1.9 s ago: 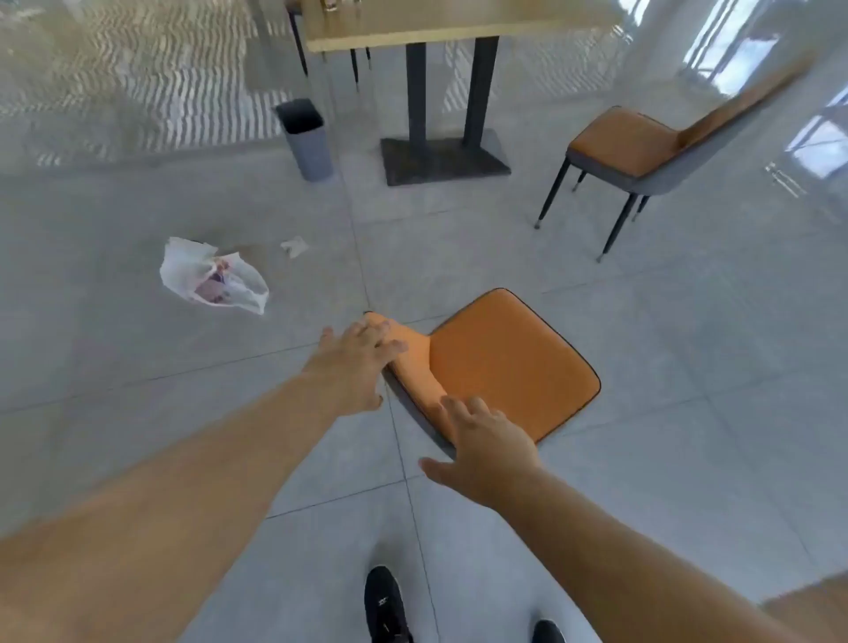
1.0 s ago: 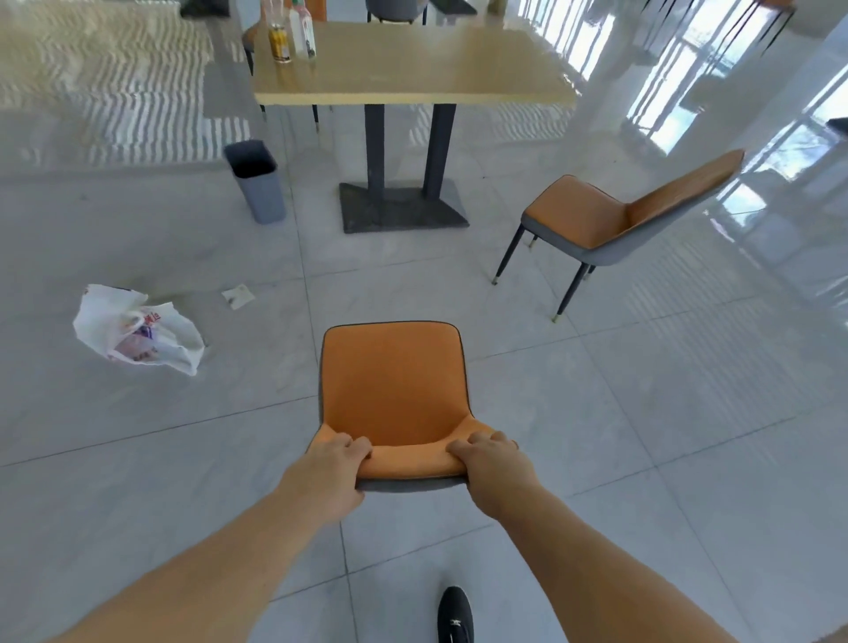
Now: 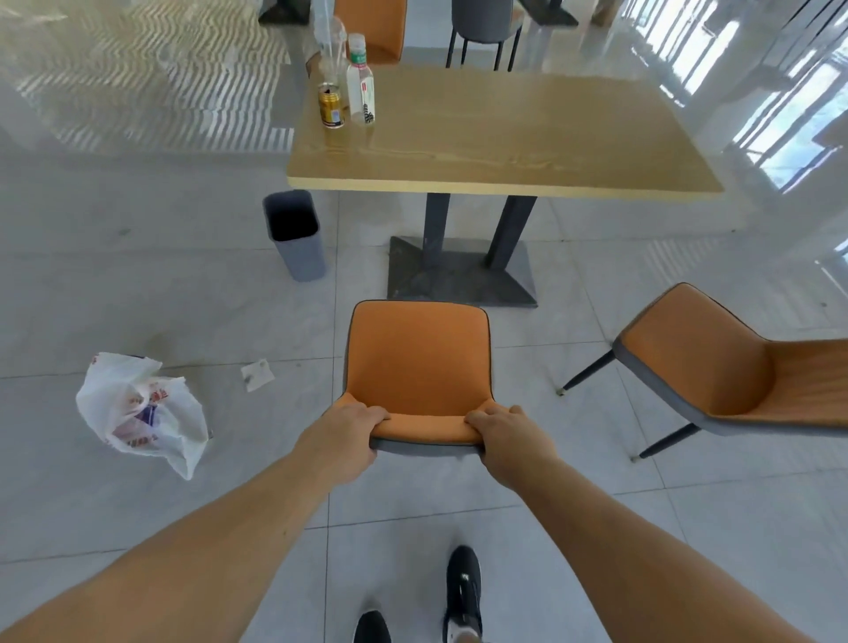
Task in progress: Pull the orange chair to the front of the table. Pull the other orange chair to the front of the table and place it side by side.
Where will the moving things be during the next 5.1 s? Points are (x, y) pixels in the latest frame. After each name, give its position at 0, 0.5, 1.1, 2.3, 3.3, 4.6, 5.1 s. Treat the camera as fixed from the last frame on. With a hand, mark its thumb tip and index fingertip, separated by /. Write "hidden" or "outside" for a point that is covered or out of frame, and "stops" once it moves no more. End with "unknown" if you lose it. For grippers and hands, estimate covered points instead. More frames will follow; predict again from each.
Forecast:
orange chair with grey back: (419, 375) (440, 253) (388, 304) (388, 304) (388, 304) hidden hidden
orange chair with grey back: (735, 371) (735, 371) (735, 371) (791, 364) (613, 262) (792, 128) hidden
left hand: (374, 442)/(390, 416) (403, 312)/(412, 293) (572, 271)/(550, 229) outside (625, 284)/(618, 269) outside outside
right hand: (483, 437)/(468, 426) (489, 294)/(481, 292) (637, 302)/(657, 263) outside (683, 289)/(665, 281) outside outside

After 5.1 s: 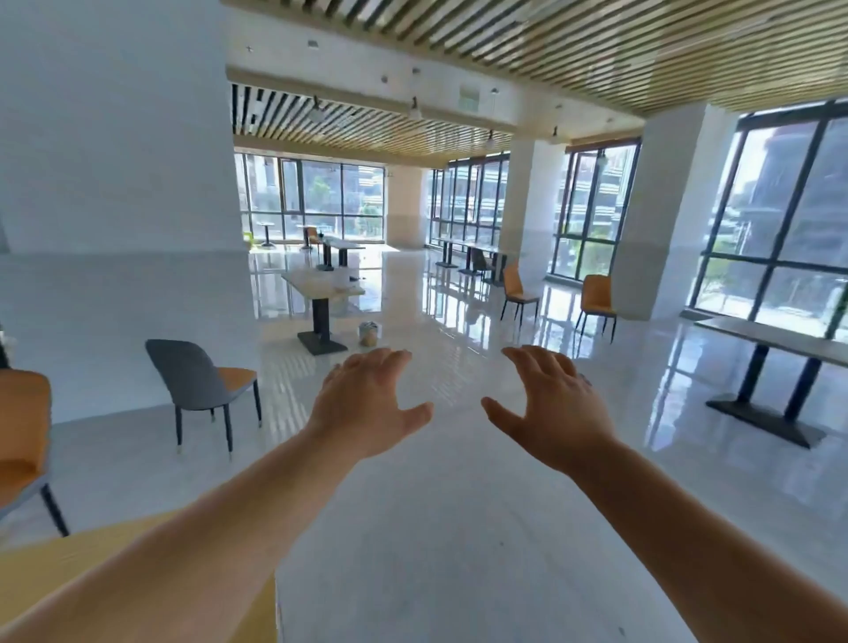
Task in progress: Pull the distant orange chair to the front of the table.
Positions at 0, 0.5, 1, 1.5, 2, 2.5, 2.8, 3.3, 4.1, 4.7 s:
orange chair with grey back: (201, 381) (201, 381) (201, 381) (201, 381) (201, 381) (201, 381) (201, 381) (204, 377) (195, 389) (187, 452)
left hand: (433, 404)/(404, 349) (410, 340)/(400, 332) (359, 320)/(351, 300) (293, 303)/(281, 296) (255, 283)/(245, 273) (206, 305)/(193, 297) (185, 320)/(174, 313) (154, 345)/(162, 341) (176, 352)/(175, 354) (234, 373)/(229, 378)
right hand: (485, 398)/(509, 347) (435, 339)/(450, 337) (381, 311)/(381, 294) (309, 306)/(305, 300) (271, 279)/(270, 268) (232, 302)/(228, 295) (203, 317)/(200, 310) (174, 347)/(173, 341) (204, 348)/(190, 353) (225, 365)/(221, 373)

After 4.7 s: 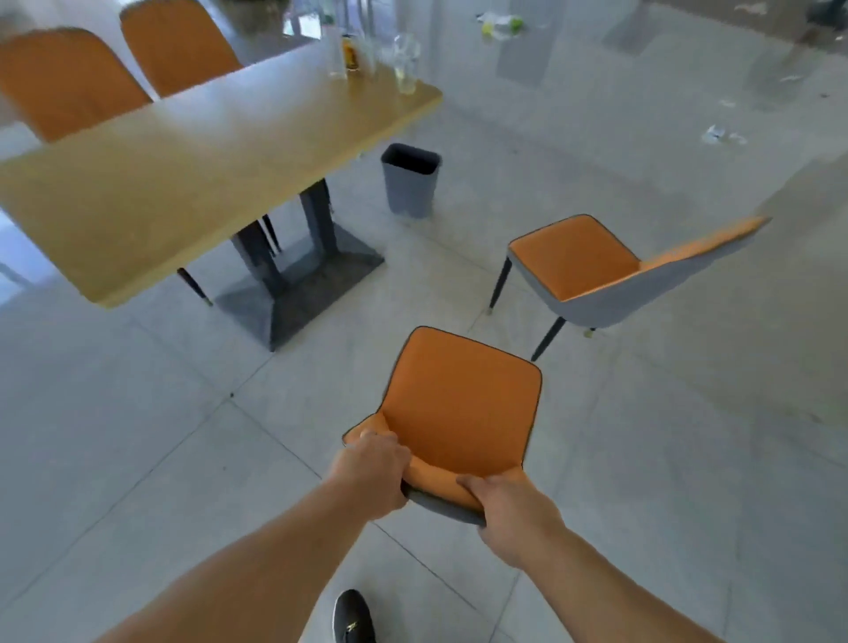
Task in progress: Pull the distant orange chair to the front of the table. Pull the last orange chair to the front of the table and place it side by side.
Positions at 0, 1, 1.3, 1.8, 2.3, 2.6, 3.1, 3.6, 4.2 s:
orange chair with grey back: (453, 418) (279, 321) (287, 333) stops
orange chair with grey back: (603, 272) (603, 272) (603, 272) (603, 272) (603, 272) (603, 272) (594, 253) (457, 250) (401, 217)
left hand: (411, 486)/(405, 464) (275, 303)/(271, 295) (300, 323)/(281, 312) (466, 248)/(422, 222) (695, 226)/(659, 196) (767, 250)/(737, 219) (669, 254)/(660, 251) (520, 242)/(512, 237) (434, 213)/(424, 207)
right hand: (479, 503)/(452, 470) (337, 243)/(308, 250) (354, 267)/(324, 267) (488, 236)/(472, 199) (706, 218)/(698, 185) (767, 241)/(744, 210) (707, 237)/(689, 236) (552, 212)/(533, 212) (444, 201)/(435, 200)

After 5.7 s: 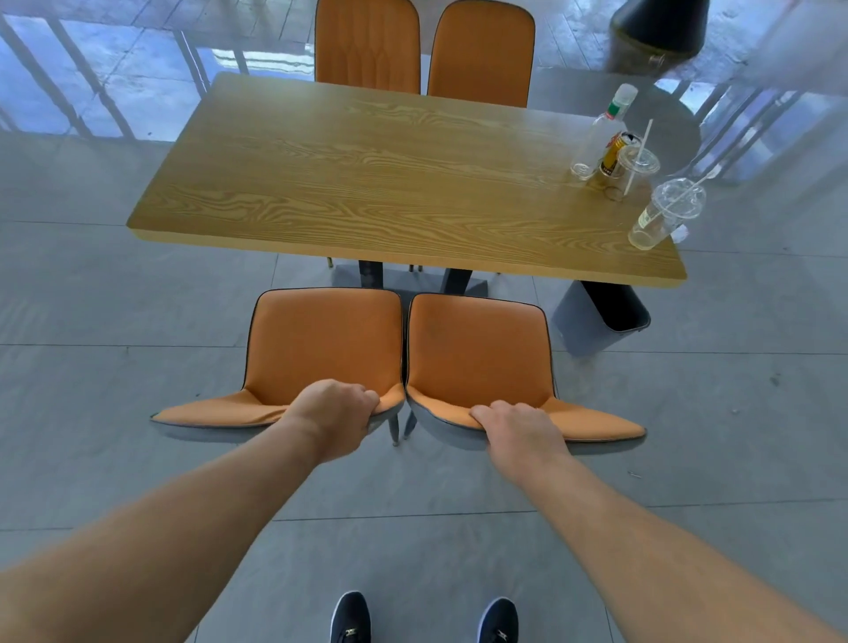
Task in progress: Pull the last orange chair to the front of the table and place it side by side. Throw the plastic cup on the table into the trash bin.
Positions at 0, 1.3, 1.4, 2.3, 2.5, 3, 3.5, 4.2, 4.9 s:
orange chair with grey back: (315, 361) hidden hidden hidden hidden hidden hidden (399, 354) (399, 354)
orange chair with grey back: (488, 369) (569, 362) stops
clear plastic cup with domed lid and straw: (664, 215) (664, 215) (664, 215) (664, 215) (664, 215) (664, 215) (664, 215) (664, 215) (681, 191)
left hand: (369, 406)/(362, 409) outside outside outside outside outside outside (818, 167)/(793, 187) (673, 223)/(643, 252)
right hand: (499, 425)/(476, 420) outside outside outside outside outside outside (824, 132)/(778, 105) (721, 192)/(682, 163)

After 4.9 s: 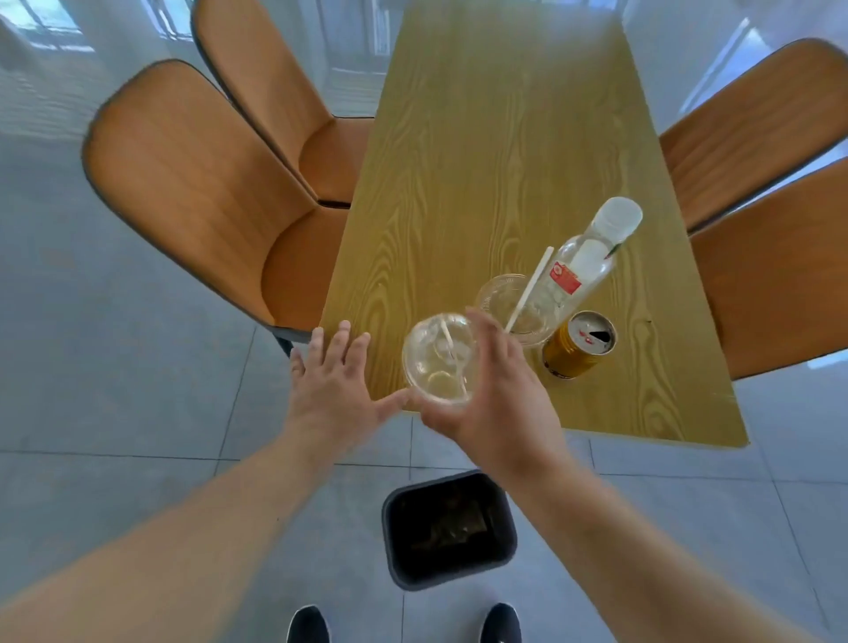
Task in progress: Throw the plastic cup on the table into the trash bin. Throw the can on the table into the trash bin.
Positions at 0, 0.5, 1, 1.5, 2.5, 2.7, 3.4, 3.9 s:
clear plastic cup with domed lid and straw: (441, 358) (470, 493) hidden hidden hidden hidden hidden hidden
clear plastic cup with flat lid and straw: (514, 312) (514, 312) (514, 312) (484, 244) (483, 371) (493, 458) hidden hidden
left hand: (412, 387)/(361, 328) (472, 362)/(438, 312) (473, 359)/(440, 309) (474, 361)/(441, 308) (474, 364)/(439, 314) (471, 363)/(437, 315) (512, 358)/(481, 296) (518, 352)/(486, 299)
right hand: (412, 401)/(466, 313) (448, 548)/(481, 440) (491, 333)/(559, 281) (460, 314)/(502, 252) (473, 420)/(536, 346) (495, 513)/(544, 435) (551, 381)/(605, 322) (543, 368)/(584, 305)

